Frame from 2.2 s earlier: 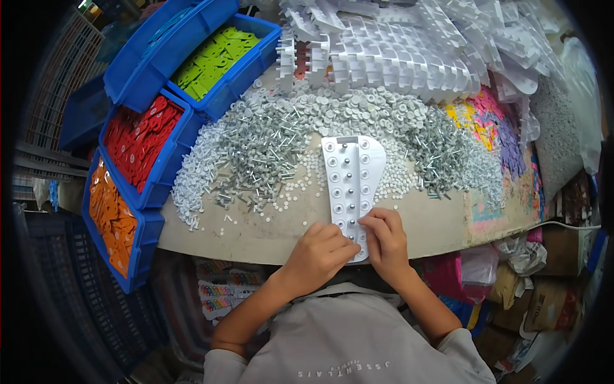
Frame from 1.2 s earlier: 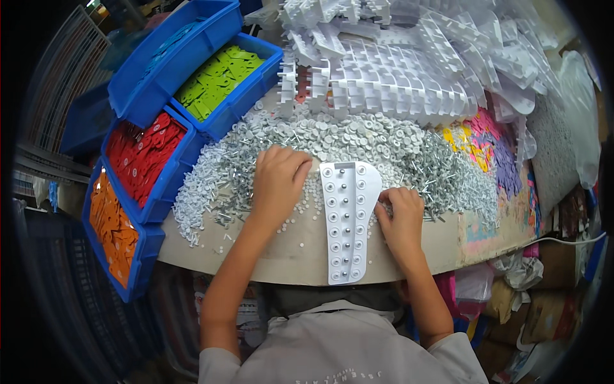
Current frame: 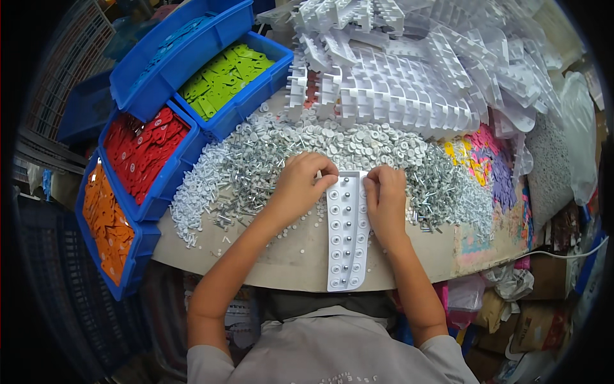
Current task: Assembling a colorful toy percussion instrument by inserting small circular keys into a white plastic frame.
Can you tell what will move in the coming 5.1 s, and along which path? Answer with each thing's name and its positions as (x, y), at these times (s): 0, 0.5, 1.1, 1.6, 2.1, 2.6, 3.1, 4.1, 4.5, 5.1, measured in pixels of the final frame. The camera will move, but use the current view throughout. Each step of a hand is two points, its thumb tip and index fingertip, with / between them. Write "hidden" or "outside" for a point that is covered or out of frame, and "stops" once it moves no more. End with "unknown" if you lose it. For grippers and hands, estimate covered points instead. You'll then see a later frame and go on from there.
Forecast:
white round plastic cap: hidden hidden hidden hidden (317, 166) (327, 188) (335, 192) stops
white round plastic cap: hidden hidden hidden hidden (394, 196) (393, 194) (378, 188) (363, 192) stops
white round plastic cap: hidden hidden hidden hidden hidden hidden hidden hidden (381, 202) (364, 204)
left hand: (333, 180)/(330, 176) (332, 180)/(330, 177) (321, 160)/(318, 155) (324, 159)/(323, 155) (314, 169)/(310, 167) (325, 192)/(323, 187) (332, 195)/(331, 191) (333, 194)/(330, 191) (327, 159)/(326, 154) (312, 163)/(308, 156)
right hand: (367, 182)/(371, 179) (367, 181)/(368, 180) (399, 188)/(399, 184) (378, 208)/(382, 204) (394, 205)/(397, 200) (397, 198)/(396, 194) (385, 192)/(384, 186) (371, 193)/(368, 187) (387, 206)/(383, 203) (366, 208)/(367, 206)

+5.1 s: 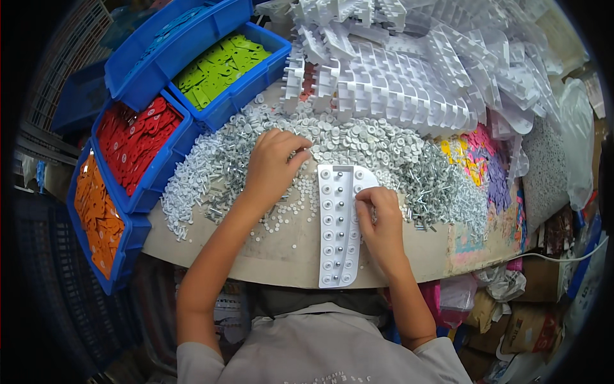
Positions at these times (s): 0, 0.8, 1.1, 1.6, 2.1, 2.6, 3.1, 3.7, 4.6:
white round plastic cap: (310, 150) (331, 201) (328, 204) stops
white round plastic cap: hidden hidden hidden hidden (318, 156) (325, 205) (329, 219) stops
white round plastic cap: hidden hidden hidden (378, 190) (374, 198) (357, 216) stops
left hand: (307, 156)/(304, 149) (329, 207)/(328, 202) (325, 210)/(323, 205) (305, 159)/(306, 153) (316, 159)/(316, 155) (316, 206)/(315, 200) (327, 223)/(324, 217) (323, 221)/(322, 218) (314, 169)/(314, 162)
right hand: (361, 204)/(361, 201) (373, 208)/(372, 201) (380, 205)/(383, 201) (375, 199)/(378, 188) (376, 205)/(377, 200) (358, 222)/(360, 218) (355, 222)/(360, 218) (355, 225)/(355, 217) (379, 191)/(383, 185)

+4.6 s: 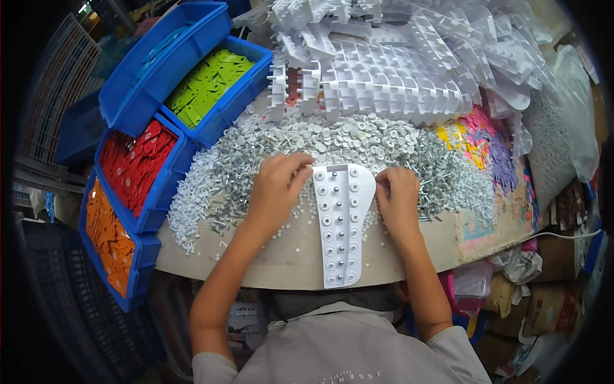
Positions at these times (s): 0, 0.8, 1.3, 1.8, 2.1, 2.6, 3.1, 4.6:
white round plastic cap: (311, 164) (333, 232) (330, 235) stops
white round plastic cap: (378, 180) (354, 230) stops
white round plastic cap: hidden hidden hidden hidden hidden hidden (302, 161) (334, 249)
white round plastic cap: hidden hidden hidden hidden hidden (379, 182) (378, 207) (355, 248)
left hand: (308, 172)/(307, 165) (333, 239)/(330, 235) (328, 242)/(328, 234) (298, 180)/(301, 169) (313, 169)/(320, 159) (306, 165)/(306, 162) (299, 170)/(299, 165) (330, 255)/(332, 248)
right hand: (379, 186)/(381, 180) (360, 235)/(359, 230) (357, 235)/(359, 231) (389, 205)/(391, 201) (384, 188)/(386, 180) (378, 186)/(381, 180) (382, 212)/(383, 208) (357, 250)/(360, 246)

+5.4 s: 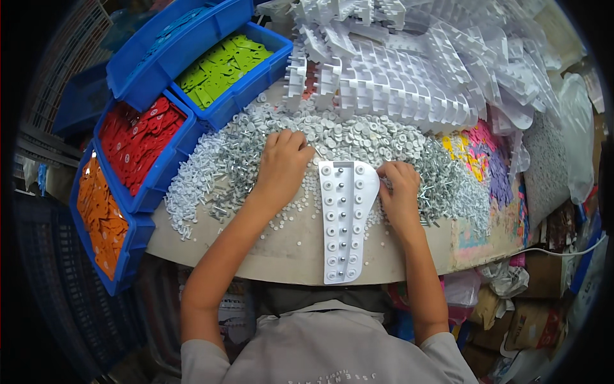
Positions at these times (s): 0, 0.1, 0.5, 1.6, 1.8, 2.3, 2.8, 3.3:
white round plastic cap: hidden (309, 146) (329, 227) (332, 261) stops
white round plastic cap: hidden (381, 177) (382, 217) (353, 259) stops
white round plastic cap: hidden hidden hidden hidden hidden hidden (310, 169) (332, 276)
white round plastic cap: hidden hidden hidden hidden hidden (383, 167) (373, 227) (351, 273)
left hand: (308, 158)/(309, 156) (308, 156)/(309, 154) (323, 232)/(324, 223) (312, 239)/(313, 231) (301, 179)/(303, 173) (314, 162)/(317, 158) (307, 179)/(310, 174) (329, 281)/(329, 277)
right hand: (382, 183)/(381, 174) (381, 183)/(382, 176) (384, 221)/(387, 217) (368, 253)/(371, 248) (394, 210)/(396, 206) (386, 172)/(386, 166) (378, 229)/(379, 226) (353, 276)/(355, 272)

